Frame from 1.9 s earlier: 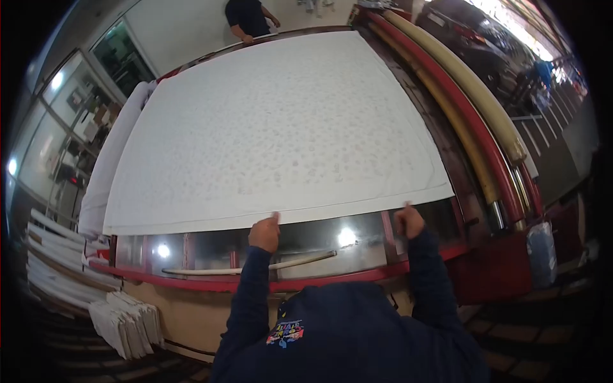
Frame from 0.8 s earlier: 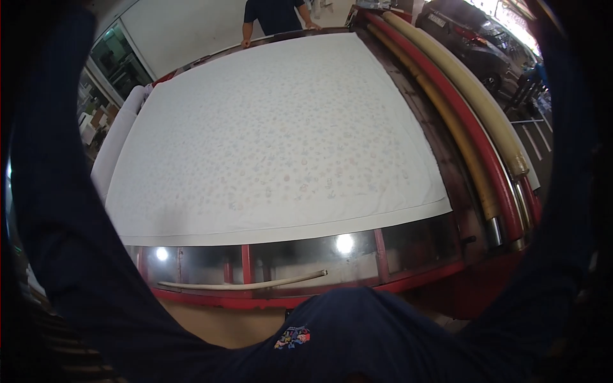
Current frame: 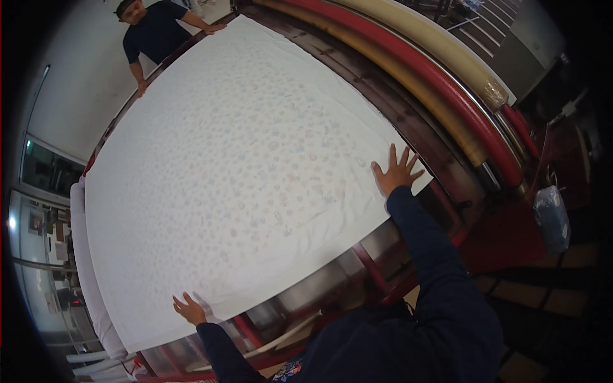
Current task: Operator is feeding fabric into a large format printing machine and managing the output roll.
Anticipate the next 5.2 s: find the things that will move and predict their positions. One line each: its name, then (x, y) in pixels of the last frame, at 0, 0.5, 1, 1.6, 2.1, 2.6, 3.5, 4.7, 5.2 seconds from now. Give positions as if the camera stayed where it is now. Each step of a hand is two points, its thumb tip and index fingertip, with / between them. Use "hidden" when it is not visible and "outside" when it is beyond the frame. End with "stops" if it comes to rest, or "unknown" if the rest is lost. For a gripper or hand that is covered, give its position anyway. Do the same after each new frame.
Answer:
white fabric sheet over patterned paper: (235, 177) (242, 165) (226, 175) (240, 197) (221, 190) (234, 197) (212, 186) (228, 178) (221, 177)
left hand: (184, 295)/(173, 296) (194, 302)/(185, 305) (202, 322)/(196, 332) (202, 305)/(208, 314) (211, 304)/(212, 307) (211, 311)/(209, 313) (224, 282)/(218, 280) (369, 210)/(366, 212) (367, 212)/(367, 213)
right hand: (376, 164)/(395, 144) (378, 176)/(399, 157) (411, 185)/(430, 171) (414, 173)/(422, 177) (412, 171)/(415, 175) (401, 166)/(411, 167) (396, 183)/(398, 175) (399, 189)/(398, 188) (399, 189)/(398, 188)

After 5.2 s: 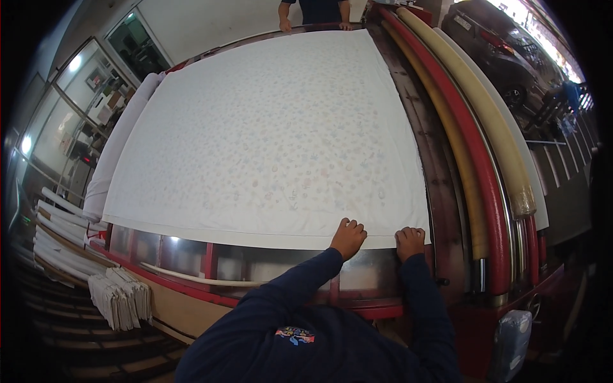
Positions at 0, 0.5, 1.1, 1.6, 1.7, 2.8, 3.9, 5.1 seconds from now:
white fabric sheet over patterned paper: (273, 139) (273, 140) (261, 153) (262, 152) (265, 153) (259, 152) (265, 146) (259, 177)
left hand: (361, 236)/(360, 237) (361, 237)/(360, 238) (364, 238)/(362, 239) (363, 240)/(361, 240) (363, 240)/(362, 240) (364, 242)/(362, 243) (363, 247)/(362, 240) (202, 225)/(192, 217)

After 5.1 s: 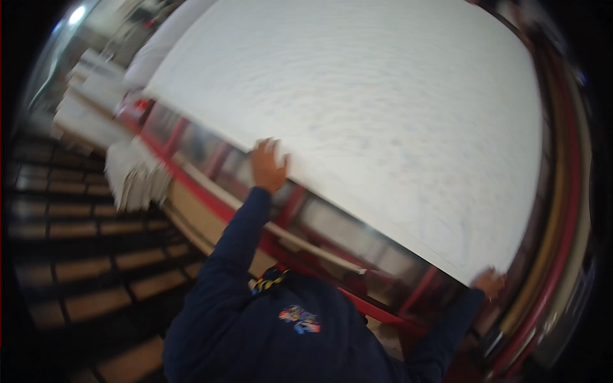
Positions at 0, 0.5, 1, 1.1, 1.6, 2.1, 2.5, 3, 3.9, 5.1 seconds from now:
white fabric sheet over patterned paper: (369, 120) (428, 136) (438, 140) (433, 133) (416, 126) (418, 129) (443, 133) (424, 128) (427, 152) (418, 137)
left hand: (293, 155)/(284, 140) (305, 158)/(302, 137) (292, 148)/(285, 128) (290, 149)/(283, 130) (287, 148)/(281, 129) (291, 149)/(284, 130) (292, 153)/(285, 133) (302, 155)/(294, 136) (257, 157)/(264, 157) (255, 155)/(261, 159)
right hand: (496, 270)/(507, 276) (482, 263)/(495, 268) (499, 272)/(510, 284) (488, 264)/(502, 273) unknown

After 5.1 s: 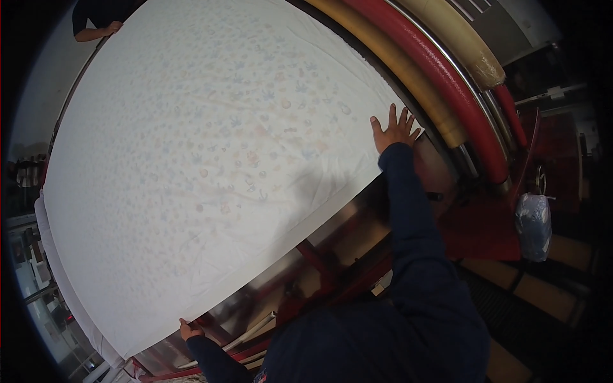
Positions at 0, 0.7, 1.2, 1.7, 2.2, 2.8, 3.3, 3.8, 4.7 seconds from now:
white fabric sheet over patterned paper: (206, 153) (204, 144) (209, 144) (209, 142) (211, 143) stops
left hand: (178, 318)/(182, 314) (179, 315)/(183, 310) (184, 313)/(187, 308) (185, 312)/(189, 307) (188, 310)/(192, 305) stops

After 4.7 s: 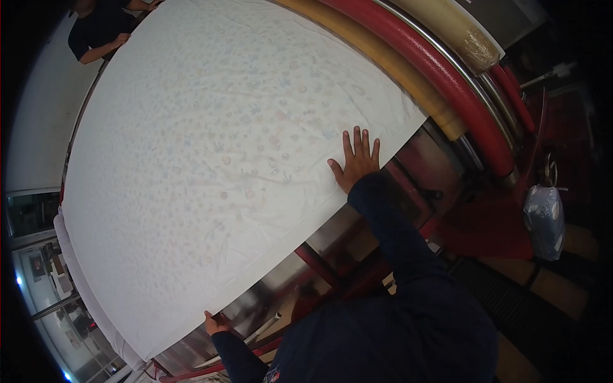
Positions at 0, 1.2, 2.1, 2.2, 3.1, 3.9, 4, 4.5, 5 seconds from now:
white fabric sheet over patterned paper: (217, 155) (213, 157) (217, 155) (217, 155) (182, 162) (167, 183) (170, 187) (136, 198) (136, 198)
long cardboard tube with taped end: (438, 14) (438, 14) (438, 14) (438, 14) (438, 14) (438, 14) (438, 14) outside outside
left hand: (202, 312)/(208, 308) (203, 311)/(208, 308) (205, 309)/(211, 309) (206, 308)/(211, 308) (219, 303)/(203, 304) (212, 299)/(202, 298) (209, 297)/(199, 296) (215, 300)/(205, 301) (244, 293)/(229, 294)

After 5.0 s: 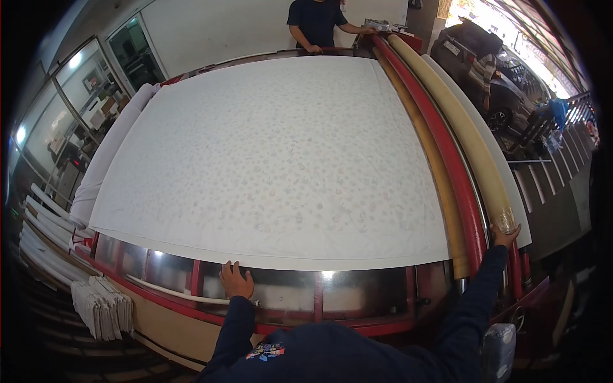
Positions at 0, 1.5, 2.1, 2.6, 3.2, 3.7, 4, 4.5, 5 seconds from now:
long cardboard tube with taped end: (465, 124) (264, 139) (160, 164) (127, 175) (125, 177) (123, 178) (124, 181) (121, 186) (123, 187)
left hand: (246, 272)/(235, 263) (233, 206)/(252, 212) (82, 284)/(83, 282) (73, 235)/(75, 232) (103, 197)/(104, 190) stops
right hand: (494, 224)/(519, 224) (255, 233)/(242, 228) (140, 227)/(144, 221) (105, 229)/(108, 228) (94, 236)/(102, 234) (89, 230)/(99, 229) (92, 229)/(103, 226) stops

